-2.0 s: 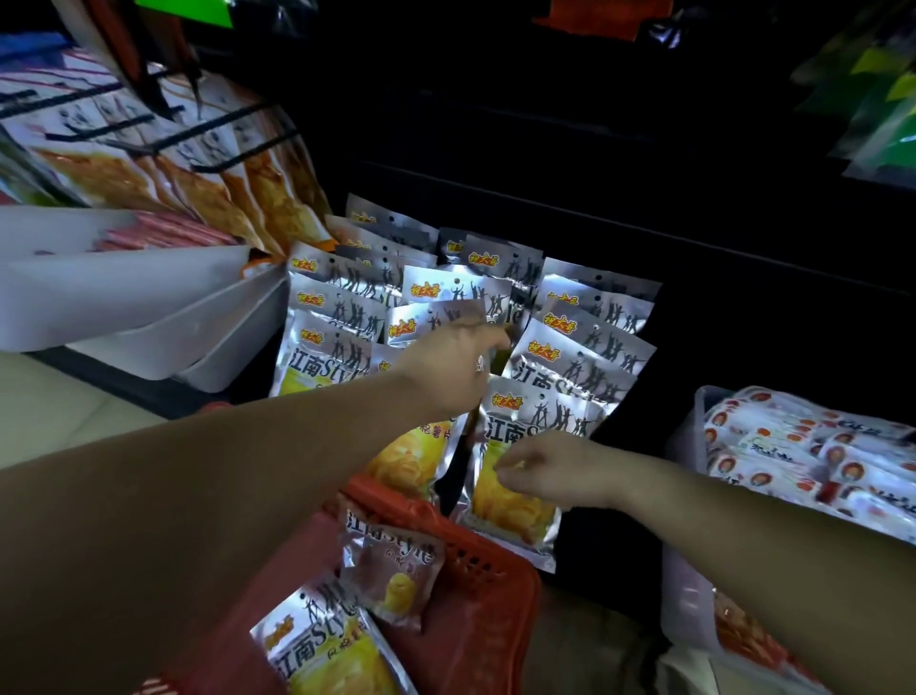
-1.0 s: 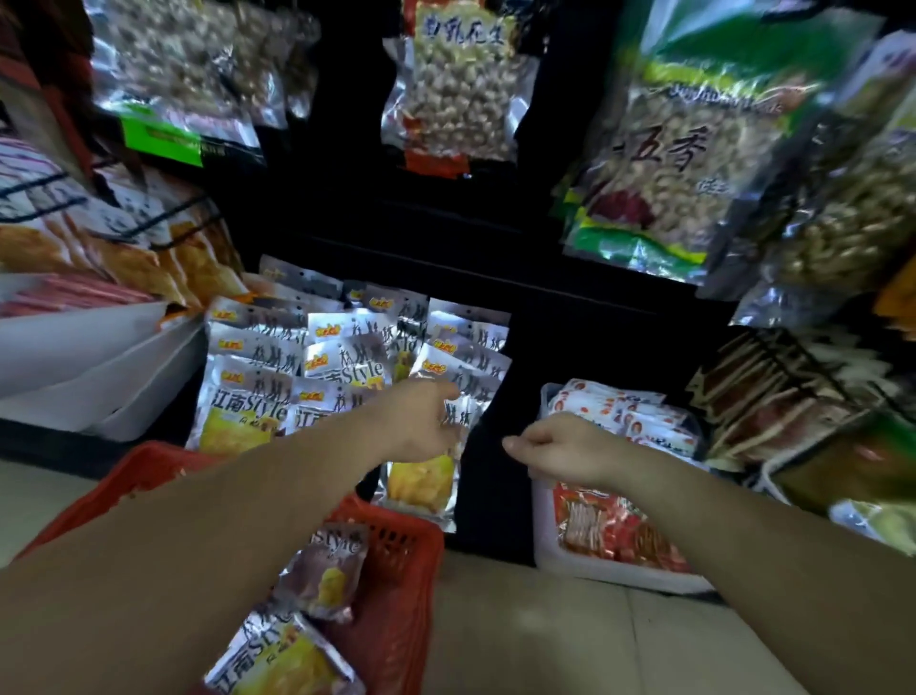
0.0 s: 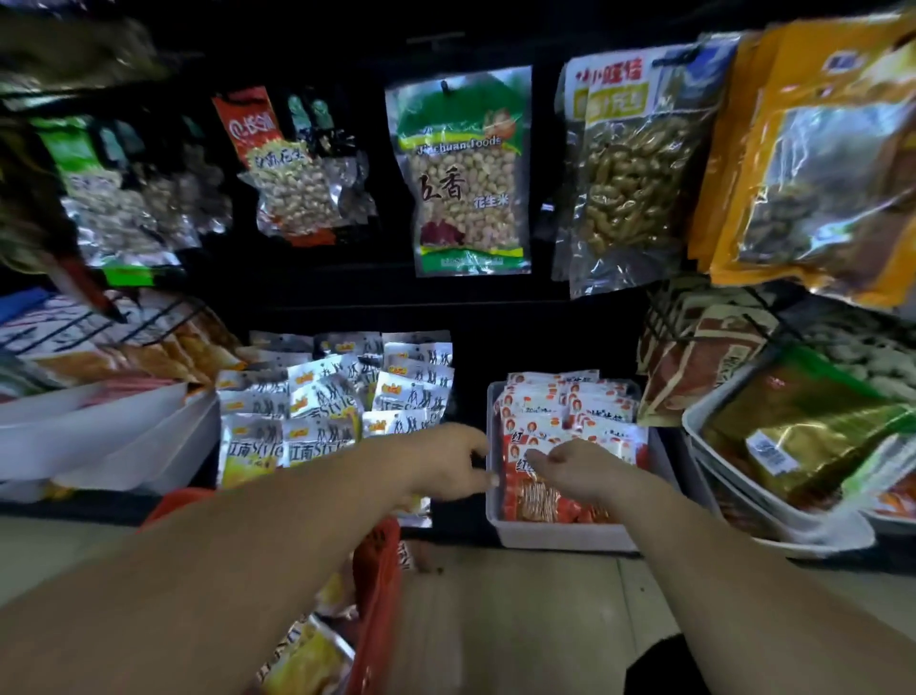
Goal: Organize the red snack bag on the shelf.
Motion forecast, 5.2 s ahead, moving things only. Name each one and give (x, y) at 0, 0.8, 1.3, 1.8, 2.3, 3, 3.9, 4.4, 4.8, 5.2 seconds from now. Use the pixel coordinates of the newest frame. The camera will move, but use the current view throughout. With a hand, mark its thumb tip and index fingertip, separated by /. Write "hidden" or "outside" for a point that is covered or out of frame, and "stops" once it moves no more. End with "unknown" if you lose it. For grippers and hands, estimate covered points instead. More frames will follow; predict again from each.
red snack bag: (535, 484) (537, 486) (532, 473) (573, 421) (605, 397) (578, 356) (564, 380) (567, 361) (543, 387) (523, 454)
left hand: (500, 479)/(490, 451) (513, 455)/(521, 436) (501, 445)/(512, 429) (567, 381)/(544, 353) (594, 369)/(585, 325) (580, 384)/(568, 337) (542, 381)/(537, 339) (574, 387)/(574, 335) (525, 396)/(534, 378) (495, 417)/(506, 393)
right hand: (527, 448)/(548, 476) (559, 458)/(569, 448) (548, 451)/(551, 448) (588, 389)/(596, 373) (621, 408)/(634, 356) (585, 405)/(571, 351) (580, 362)/(589, 313) (572, 374)/(584, 315) (548, 376)/(556, 340) (532, 440)/(536, 438)

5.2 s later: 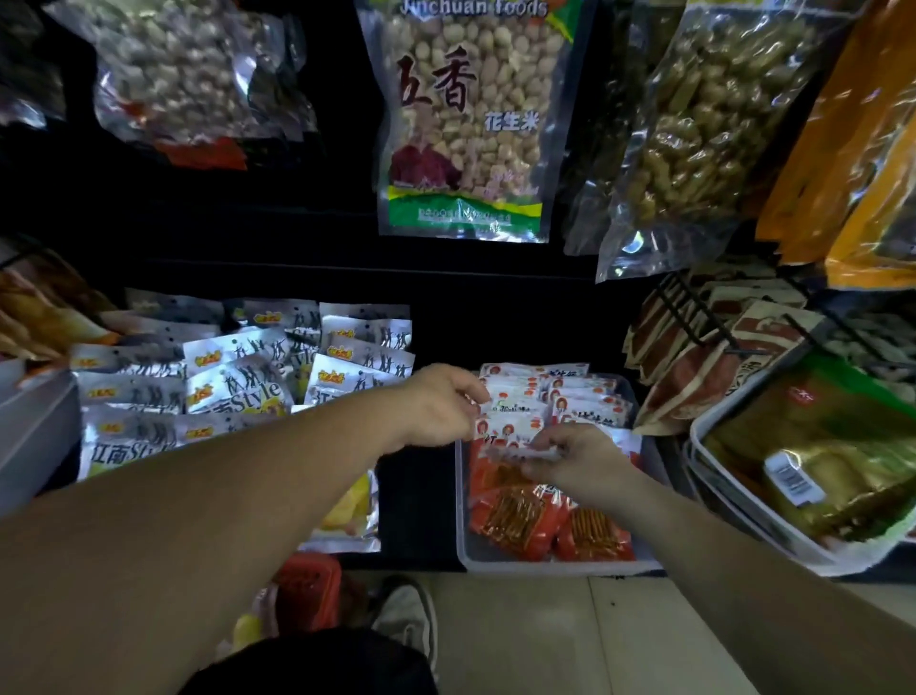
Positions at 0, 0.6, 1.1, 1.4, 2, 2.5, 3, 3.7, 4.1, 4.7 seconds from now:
red snack bag: (515, 484) (524, 500) (510, 501) (506, 506) (541, 553) stops
red snack bag: hidden hidden (504, 445) (504, 445) (511, 495) (536, 459) (537, 449) (532, 423) (551, 457) (530, 405)
left hand: (478, 433)/(492, 400) (497, 506)/(521, 515) (497, 537)/(511, 528) (493, 531)/(506, 521) (479, 508)/(486, 494) (518, 471)/(505, 435) (527, 463)/(502, 411) (532, 462)/(536, 407) (520, 443)/(503, 398) (520, 473)/(499, 407)
right hand: (525, 463)/(531, 462) (545, 457)/(547, 453) (536, 478)/(522, 466) (518, 474)/(500, 472) (532, 461)/(521, 459) (565, 445)/(591, 402) (564, 438)/(560, 397) (553, 432)/(551, 379) (566, 427)/(557, 362) (559, 467)/(546, 379)

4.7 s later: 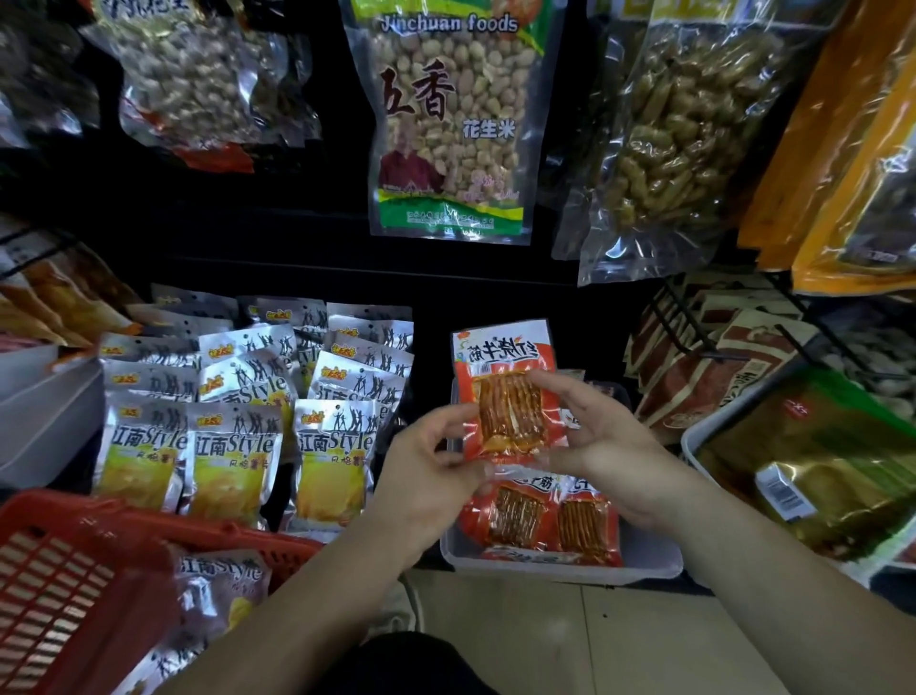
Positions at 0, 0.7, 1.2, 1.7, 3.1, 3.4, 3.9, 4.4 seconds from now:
red snack bag: (508, 401) (504, 459) (519, 496) (521, 496) (512, 544) stops
red snack bag: hidden hidden hidden hidden (516, 474) (532, 434) (555, 411) (553, 394)
left hand: (495, 467)/(479, 402) (483, 470)/(490, 450) (516, 576)/(519, 535) (500, 537)/(512, 528) (489, 464)/(476, 455) (512, 425)/(508, 398) (542, 395)/(527, 317) (532, 429)/(525, 349)
right hand: (534, 463)/(526, 377) (522, 436)/(520, 426) (529, 530)/(521, 540) (515, 483)/(507, 528) (525, 422)/(557, 403) (566, 434)/(587, 401) (568, 418)/(597, 329) (568, 442)/(574, 360)

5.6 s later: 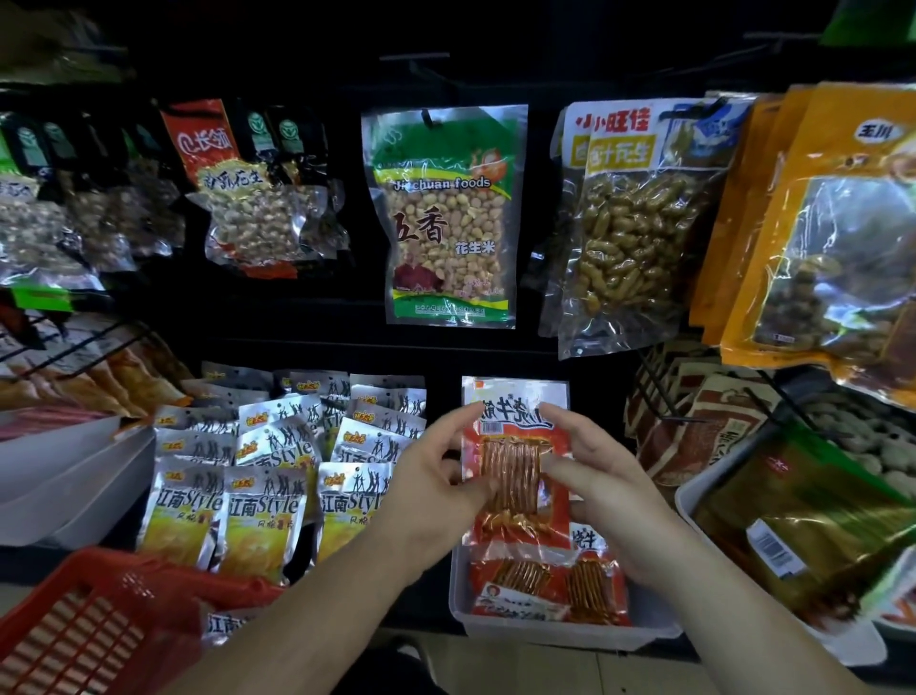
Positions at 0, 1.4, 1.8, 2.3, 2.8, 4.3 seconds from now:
red snack bag: (515, 467) (522, 509) (516, 552) (518, 552) (520, 559) (504, 595)
left hand: (496, 477)/(489, 401) (520, 479)/(510, 433) (491, 553)/(516, 539) (509, 581)/(511, 572) (497, 560)/(511, 552) (507, 488)/(480, 416)
right hand: (538, 459)/(538, 402) (547, 474)/(537, 428) (534, 561)/(533, 571) (512, 526)/(507, 590) (542, 550)/(544, 541) (540, 491)/(575, 408)

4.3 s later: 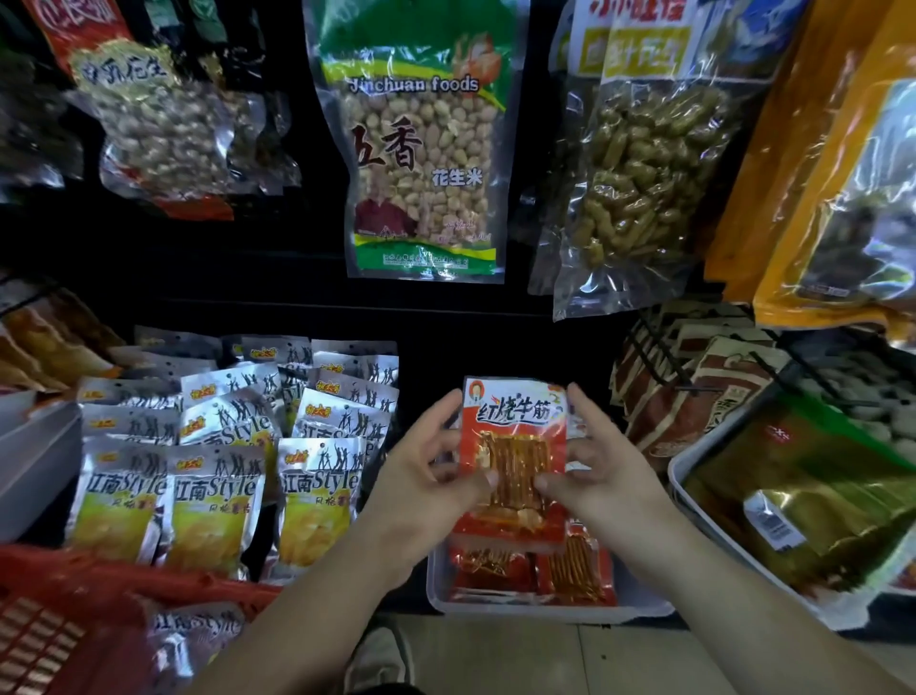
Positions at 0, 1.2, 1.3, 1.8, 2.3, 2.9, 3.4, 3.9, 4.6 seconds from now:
red snack bag: (512, 464) (515, 481) (498, 456) (503, 421) (498, 466) (485, 530) (494, 521) stops
left hand: (495, 471)/(463, 387) (490, 468)/(481, 410) (475, 451)/(462, 398) (485, 477)/(468, 410) (464, 477)/(472, 440) (448, 525)/(464, 495) (497, 564)/(512, 558) (488, 585)/(494, 585) (474, 561)/(493, 562)
right hand: (532, 473)/(572, 377) (531, 440)/(549, 361) (517, 461)/(539, 370) (539, 473)/(518, 392) (525, 432)/(531, 375) (475, 527)/(482, 554) (507, 493)/(508, 554) (538, 492)/(511, 546) (510, 512)/(511, 559)

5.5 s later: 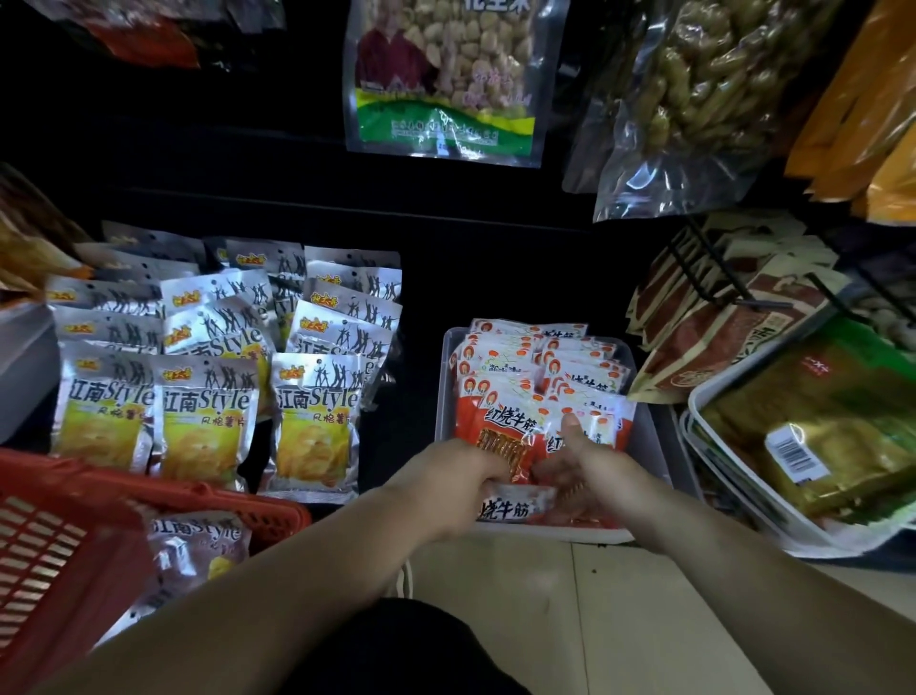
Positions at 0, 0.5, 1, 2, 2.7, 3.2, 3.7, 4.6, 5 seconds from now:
red snack bag: (507, 450) (502, 444) (499, 452) (493, 503) stops
red snack bag: hidden hidden (485, 398) (518, 389) (564, 346) (521, 294) (566, 297) (550, 311) (517, 326)
left hand: (487, 483)/(495, 492) (493, 486)/(494, 491) (471, 450)/(487, 449) (489, 380)/(467, 371) (544, 373)/(558, 260) (518, 367)/(489, 203) (601, 410)/(628, 355) (506, 385)/(516, 283) (493, 358)/(491, 311)
right hand: (567, 416)/(532, 480) (527, 428)/(511, 477) (525, 423)/(529, 392) (541, 326)/(594, 323) (601, 322)/(652, 231) (558, 409)/(559, 283) (611, 327)/(621, 212) (573, 390)/(585, 240) (556, 360)/(589, 226)

